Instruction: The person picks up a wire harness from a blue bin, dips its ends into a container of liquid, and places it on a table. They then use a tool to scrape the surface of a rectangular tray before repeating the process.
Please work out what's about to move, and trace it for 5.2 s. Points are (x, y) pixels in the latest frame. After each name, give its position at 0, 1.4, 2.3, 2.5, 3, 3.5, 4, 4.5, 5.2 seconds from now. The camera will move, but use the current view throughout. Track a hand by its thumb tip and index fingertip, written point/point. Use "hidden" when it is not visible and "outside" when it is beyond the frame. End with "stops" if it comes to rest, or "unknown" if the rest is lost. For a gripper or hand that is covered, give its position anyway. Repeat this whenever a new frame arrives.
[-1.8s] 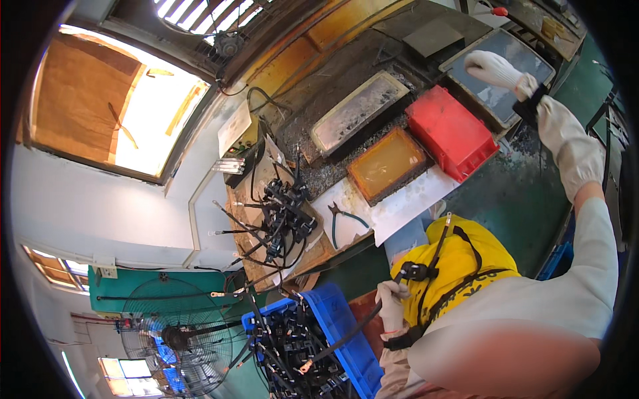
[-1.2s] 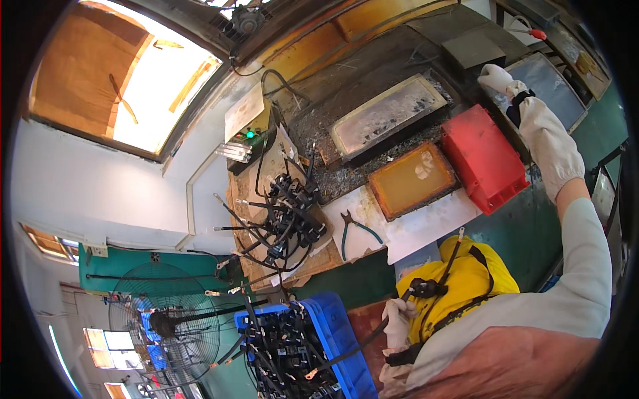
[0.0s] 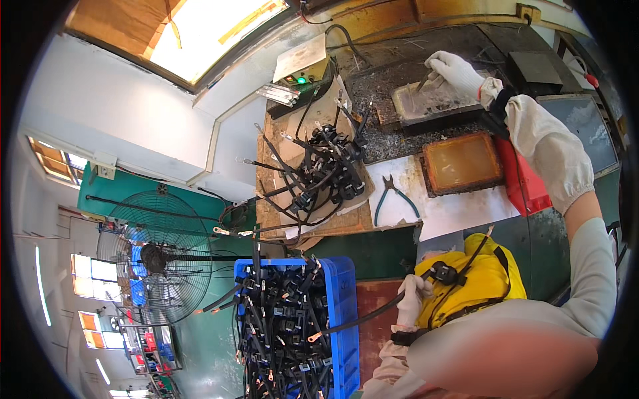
thin flat metal scraper: (424, 81) (489, 77) (478, 77) (484, 81) (486, 75) (500, 73) (500, 77) (494, 92) (495, 102)
right hand: (429, 61)/(425, 64) (500, 57)/(497, 60) (487, 59)/(487, 63) (493, 65)/(493, 69) (502, 64)/(499, 62) (513, 69)/(508, 67) (515, 75)/(510, 70) (513, 104)/(507, 96) (515, 122)/(507, 112)

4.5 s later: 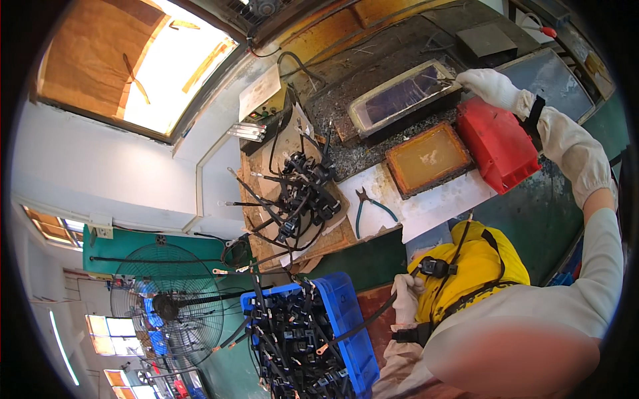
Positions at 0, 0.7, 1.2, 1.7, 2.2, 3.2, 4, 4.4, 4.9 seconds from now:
black wire harness with relay block and metal lugs: (434, 267) (434, 267) (434, 268) (433, 267) (434, 268) (434, 267) (435, 268) (407, 285) (456, 215)
thin flat metal scraper: (449, 79) (452, 89) (455, 64) (447, 69) (447, 71) (470, 58) (485, 83) hidden hidden
left hand: (398, 276)/(410, 282) (397, 276)/(409, 283) (397, 277)/(409, 284) (397, 276)/(409, 283) (397, 277)/(409, 283) (397, 276)/(409, 283) (404, 275)/(418, 282) (348, 321)/(380, 318) (404, 266)/(414, 252)
right hand: (470, 85)/(462, 79) (477, 103)/(466, 95) (475, 69)/(468, 60) (468, 69)/(461, 62) (468, 74)/(461, 66) (478, 30)/(477, 33) (510, 68)/(505, 60) (521, 185)/(512, 183) (458, 231)/(455, 188)

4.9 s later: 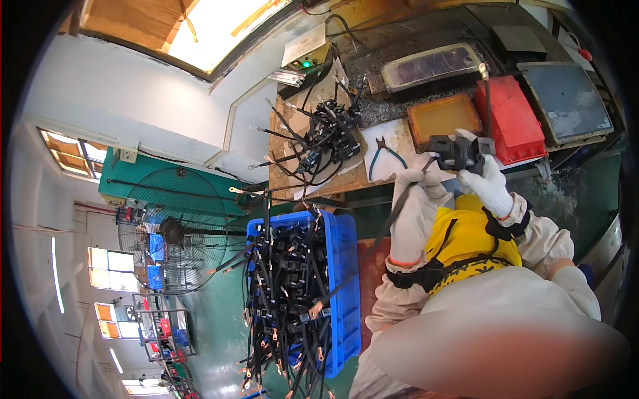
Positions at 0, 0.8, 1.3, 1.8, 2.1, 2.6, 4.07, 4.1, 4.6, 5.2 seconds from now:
black wire harness with relay block and metal lugs: (458, 154) (491, 143) (475, 160) (474, 160) (473, 160) (475, 155) (480, 84) stops
left hand: (406, 184)/(417, 175) (423, 174)/(437, 193) (422, 171)/(435, 180) (423, 173)/(436, 182) (422, 170)/(437, 180) (422, 167)/(437, 176) (446, 98)/(427, 96) (446, 98)/(428, 97) (442, 100)/(436, 101) (441, 97)/(441, 102)
right hand: (460, 174)/(462, 137) (505, 146)/(502, 122) (484, 166)/(482, 145) (480, 163)/(478, 147) (479, 161)/(477, 144) (482, 157)/(482, 139) (490, 87)/(485, 75) stops

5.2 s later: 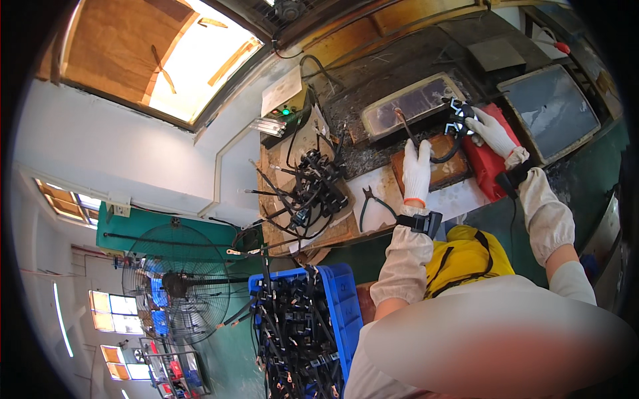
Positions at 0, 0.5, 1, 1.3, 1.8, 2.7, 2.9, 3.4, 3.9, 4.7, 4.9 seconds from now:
left hand: (423, 142)/(424, 144) (422, 139)/(424, 141) (420, 136)/(425, 143) (420, 136)/(424, 141) (419, 137)/(424, 142) (420, 138)/(425, 143) (420, 138)/(425, 143) (423, 139)/(428, 142) (426, 141)/(429, 141) (427, 142)/(413, 125) (427, 138)/(410, 120)

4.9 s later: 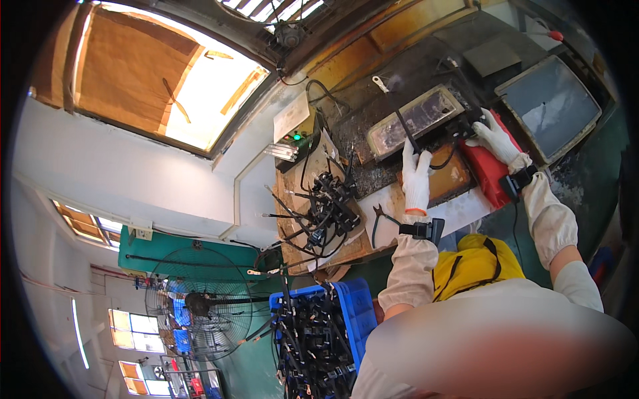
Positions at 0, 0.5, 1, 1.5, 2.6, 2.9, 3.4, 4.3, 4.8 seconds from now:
black wire harness with relay block and metal lugs: (463, 128) (473, 125) (480, 122) (481, 124) (473, 120) (477, 119) (477, 119) stops
left hand: (428, 154)/(411, 137) (421, 141)/(412, 129) (397, 145)/(395, 139) (355, 162)/(356, 167) (354, 167)/(354, 172) (359, 164)/(357, 169) (357, 162)/(352, 165) (419, 132)/(414, 124) (470, 128)/(462, 129)
right hand: (477, 125)/(473, 110) (477, 130)/(475, 116) (485, 123)/(479, 111) (490, 125)/(484, 114) (482, 121)/(475, 110) (486, 122)/(480, 111) (486, 123)/(479, 111) (482, 124)/(478, 112) (480, 131)/(476, 117)

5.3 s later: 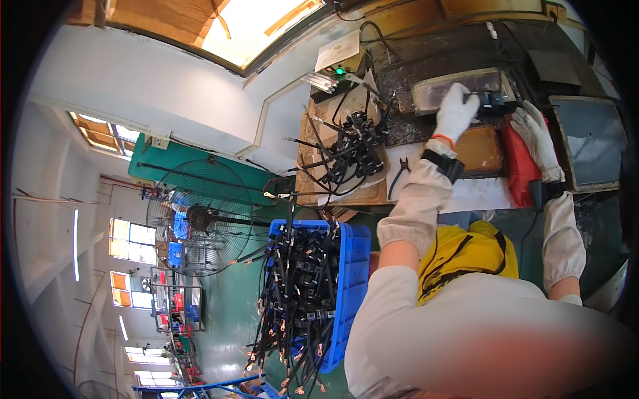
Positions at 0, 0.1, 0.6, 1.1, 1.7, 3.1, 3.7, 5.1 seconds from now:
black wire harness with relay block and metal lugs: (489, 102) (462, 99) (354, 127) (305, 156) (320, 159) (344, 143) (333, 153) (341, 155)
left hand: (472, 98)/(465, 96) (449, 98)/(441, 97) (341, 128)/(335, 131) (295, 158)/(292, 163) (311, 158)/(304, 161) (336, 141)/(331, 144) (312, 149)/(309, 148) (306, 321)/(310, 316)
right hand: (529, 117)/(523, 103) (529, 116)/(523, 104) (531, 115)/(523, 105) (535, 113)/(525, 103) (540, 116)/(530, 107) stops

